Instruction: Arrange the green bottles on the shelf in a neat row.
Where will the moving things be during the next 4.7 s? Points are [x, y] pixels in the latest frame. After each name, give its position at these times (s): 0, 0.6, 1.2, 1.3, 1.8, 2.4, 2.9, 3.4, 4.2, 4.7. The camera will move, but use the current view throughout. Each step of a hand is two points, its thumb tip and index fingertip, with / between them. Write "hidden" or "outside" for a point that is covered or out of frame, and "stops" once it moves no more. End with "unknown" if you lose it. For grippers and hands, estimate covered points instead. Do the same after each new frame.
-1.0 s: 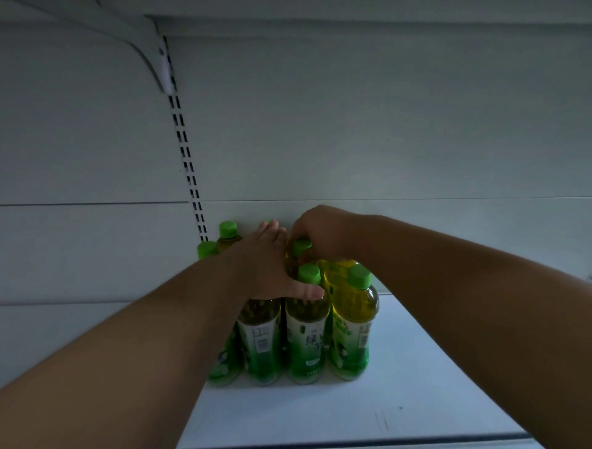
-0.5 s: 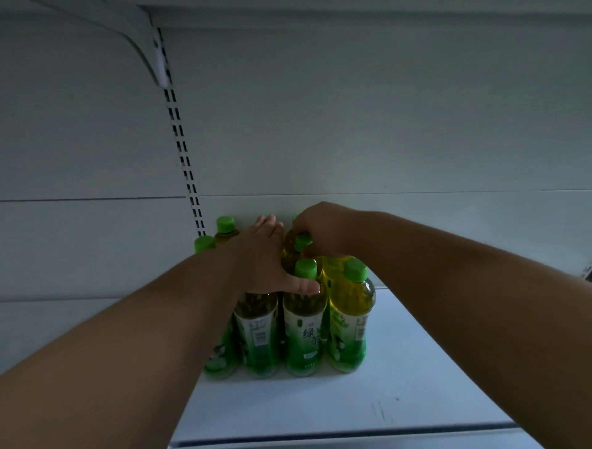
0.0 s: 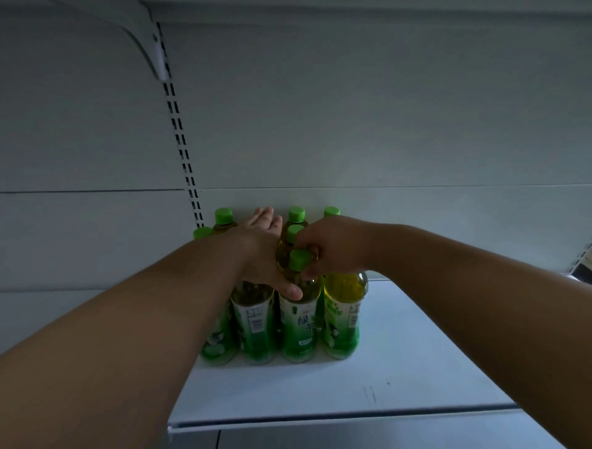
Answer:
left hand: [300, 296]/[279, 211] [299, 292]/[279, 209] [295, 295]/[284, 211] [289, 291]/[277, 208] [262, 282]/[246, 219] [261, 285]/[239, 218] [261, 286]/[241, 220] [245, 304]/[239, 223] [243, 304]/[237, 221] [246, 274]/[212, 211]
right hand: [299, 277]/[299, 257] [299, 274]/[302, 258] [299, 274]/[293, 242] [296, 245]/[291, 220] [246, 237]/[247, 222] [250, 246]/[256, 227] [251, 248]/[252, 230] [242, 276]/[248, 261] [243, 283]/[251, 260] [221, 220]/[208, 209]

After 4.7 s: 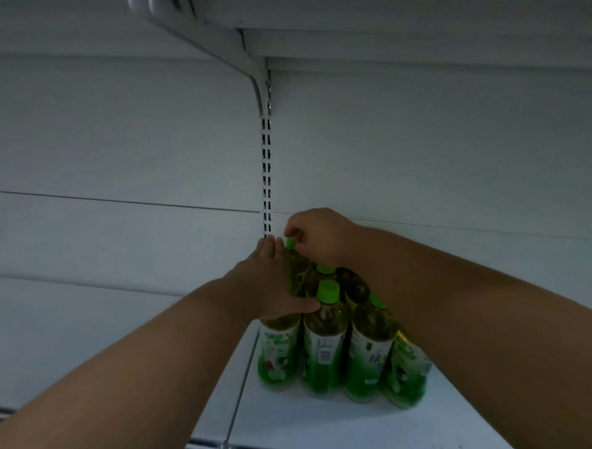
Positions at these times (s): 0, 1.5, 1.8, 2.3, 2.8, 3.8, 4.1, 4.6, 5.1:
green tea bottle with green cap: [278, 344] [278, 344] [278, 344] [278, 344] [282, 333] stops
left hand: [321, 304]/[288, 236] [289, 393]/[268, 323] [289, 392]/[268, 324] [290, 393]/[270, 324] [287, 392]/[268, 324] [288, 390]/[269, 325] [288, 389]/[272, 325] [288, 390]/[272, 326] [290, 395]/[268, 331]
right hand: [298, 246]/[285, 234] [270, 271]/[289, 261] [275, 270]/[294, 261] [252, 282]/[267, 270] [266, 305]/[278, 291] [276, 271]/[282, 256] [282, 269]/[288, 256] [261, 276]/[272, 264] [271, 293]/[280, 265]

